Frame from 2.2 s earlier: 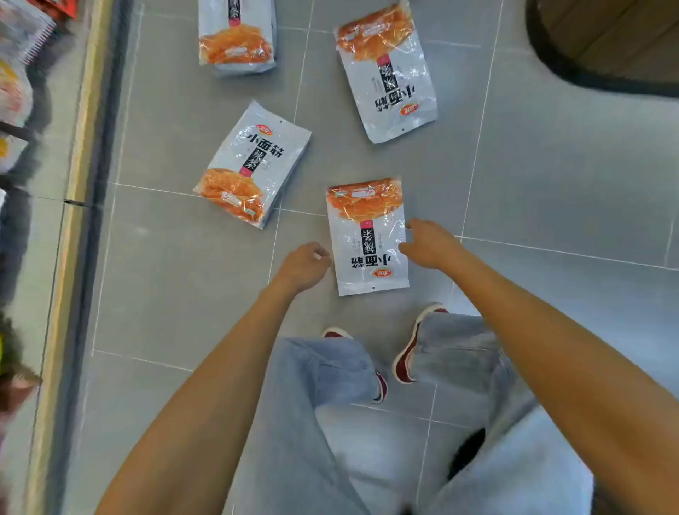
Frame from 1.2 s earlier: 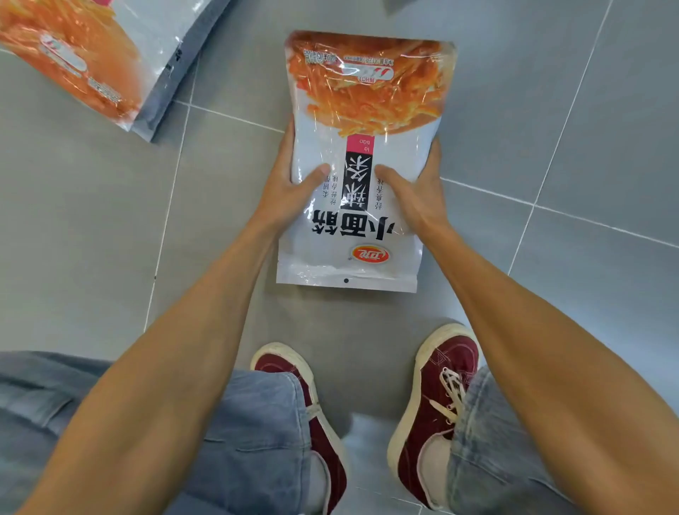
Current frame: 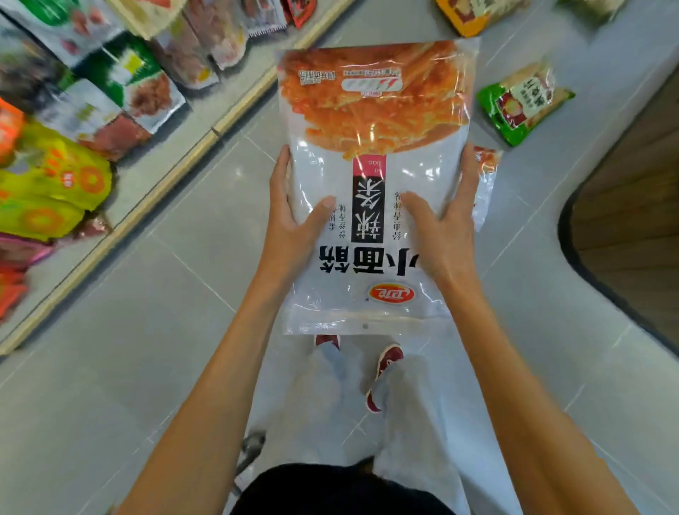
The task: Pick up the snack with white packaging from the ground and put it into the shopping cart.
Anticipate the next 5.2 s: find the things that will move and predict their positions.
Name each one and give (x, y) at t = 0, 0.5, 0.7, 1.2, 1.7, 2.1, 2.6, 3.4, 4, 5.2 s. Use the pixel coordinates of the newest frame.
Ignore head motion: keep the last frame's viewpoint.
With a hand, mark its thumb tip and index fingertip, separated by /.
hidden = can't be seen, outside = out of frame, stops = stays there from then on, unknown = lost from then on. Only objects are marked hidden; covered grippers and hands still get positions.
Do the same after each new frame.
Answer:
white and orange snack bag: (373, 191) (105, 312) outside outside outside outside outside outside outside hidden
left hand: (337, 195)/(290, 148) (45, 366)/outside outside outside outside outside outside outside outside outside
right hand: (405, 190)/(467, 141) (108, 281)/(119, 148) outside outside outside outside outside outside outside outside

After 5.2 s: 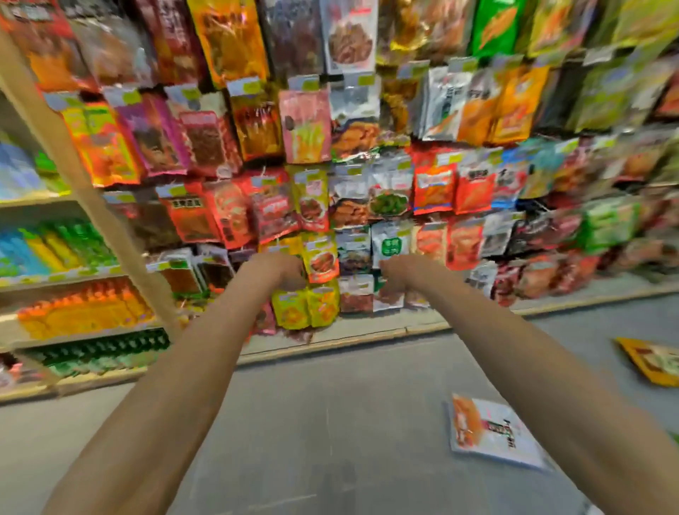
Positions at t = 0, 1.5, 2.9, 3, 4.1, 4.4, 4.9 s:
white and orange snack bag: (499, 431) (499, 431) (490, 425) (489, 426) (525, 362) (550, 306) (557, 250)
left hand: (301, 284)/(287, 284) (566, 289)/(566, 288) (479, 411)/(493, 407) (479, 412)/(492, 406) (510, 353)/(519, 342) (531, 300)/(534, 287) (535, 253)/(518, 234)
right hand: (381, 290)/(390, 280) (600, 336)/(616, 347) (481, 427)/(501, 452) (481, 428)/(500, 452) (527, 367)/(549, 383) (560, 316)/(586, 324) (574, 256)/(591, 251)

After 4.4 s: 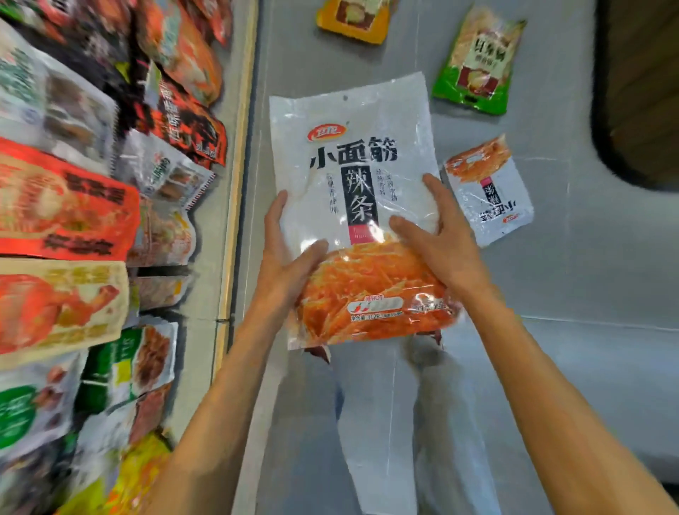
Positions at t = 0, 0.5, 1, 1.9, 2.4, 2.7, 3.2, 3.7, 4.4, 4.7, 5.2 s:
white and orange snack bag: (361, 212) (360, 298) outside hidden outside outside outside outside outside stops
left hand: (331, 242)/(291, 194) (353, 476)/(132, 430) unknown
right hand: (397, 216)/(426, 173) (457, 258)/(421, 93) unknown

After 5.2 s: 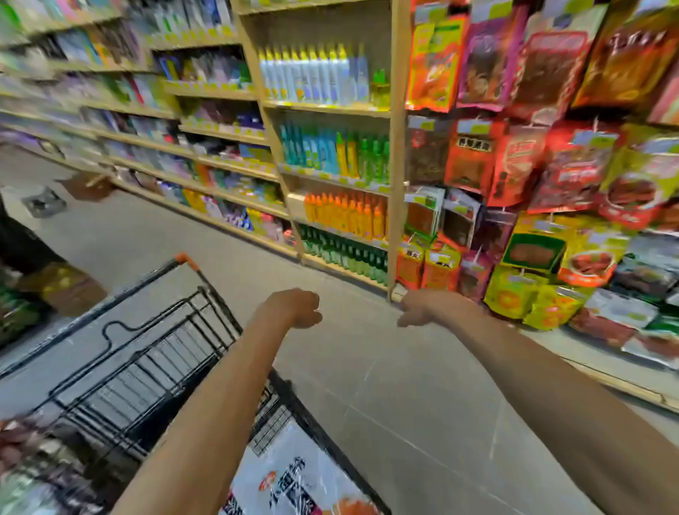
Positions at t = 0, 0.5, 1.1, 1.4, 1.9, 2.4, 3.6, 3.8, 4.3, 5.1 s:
left hand: (320, 314)/(315, 302) (576, 280)/(557, 268) outside outside outside unknown
right hand: (398, 322)/(411, 316) (661, 312)/outside outside outside unknown

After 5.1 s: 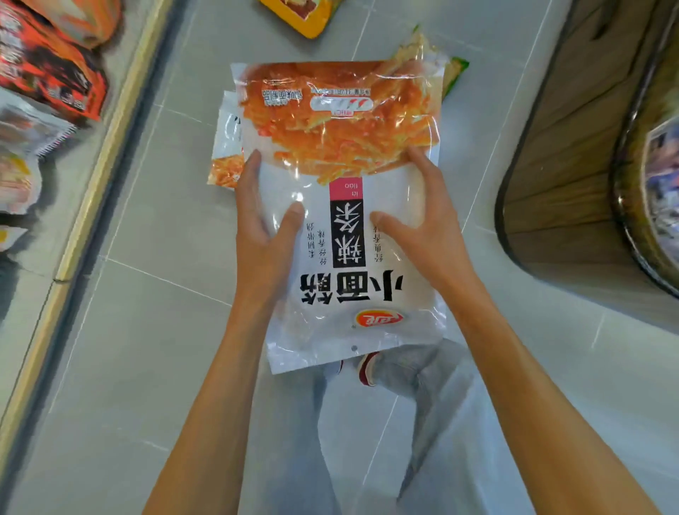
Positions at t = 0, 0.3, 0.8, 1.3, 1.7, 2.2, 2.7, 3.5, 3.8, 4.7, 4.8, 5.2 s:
white and orange snack bag: (348, 212) (319, 247) outside outside outside outside outside outside outside outside stops
left hand: (298, 207)/(258, 159) (175, 318)/(7, 234) unknown
right hand: (376, 215)/(411, 149) (373, 257)/(410, 88) unknown

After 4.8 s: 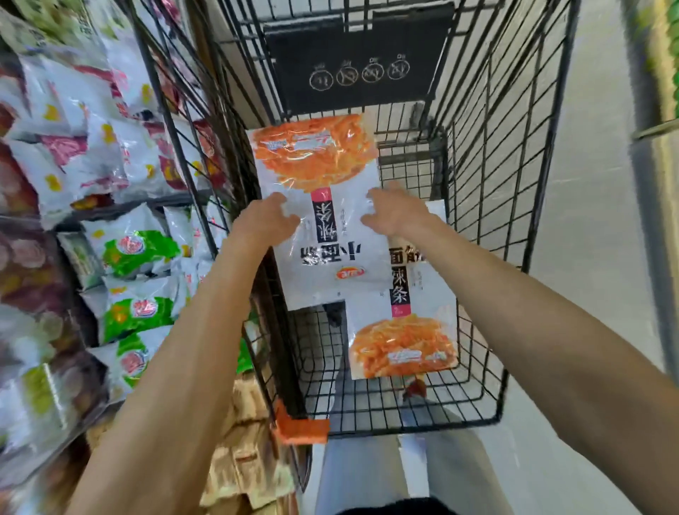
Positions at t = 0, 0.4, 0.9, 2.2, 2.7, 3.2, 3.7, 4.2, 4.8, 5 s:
left hand: (296, 215)/(282, 196) (336, 201)/(326, 174) outside outside outside outside outside outside outside outside
right hand: (363, 215)/(369, 192) (423, 230)/(438, 239) outside outside outside outside outside outside outside outside

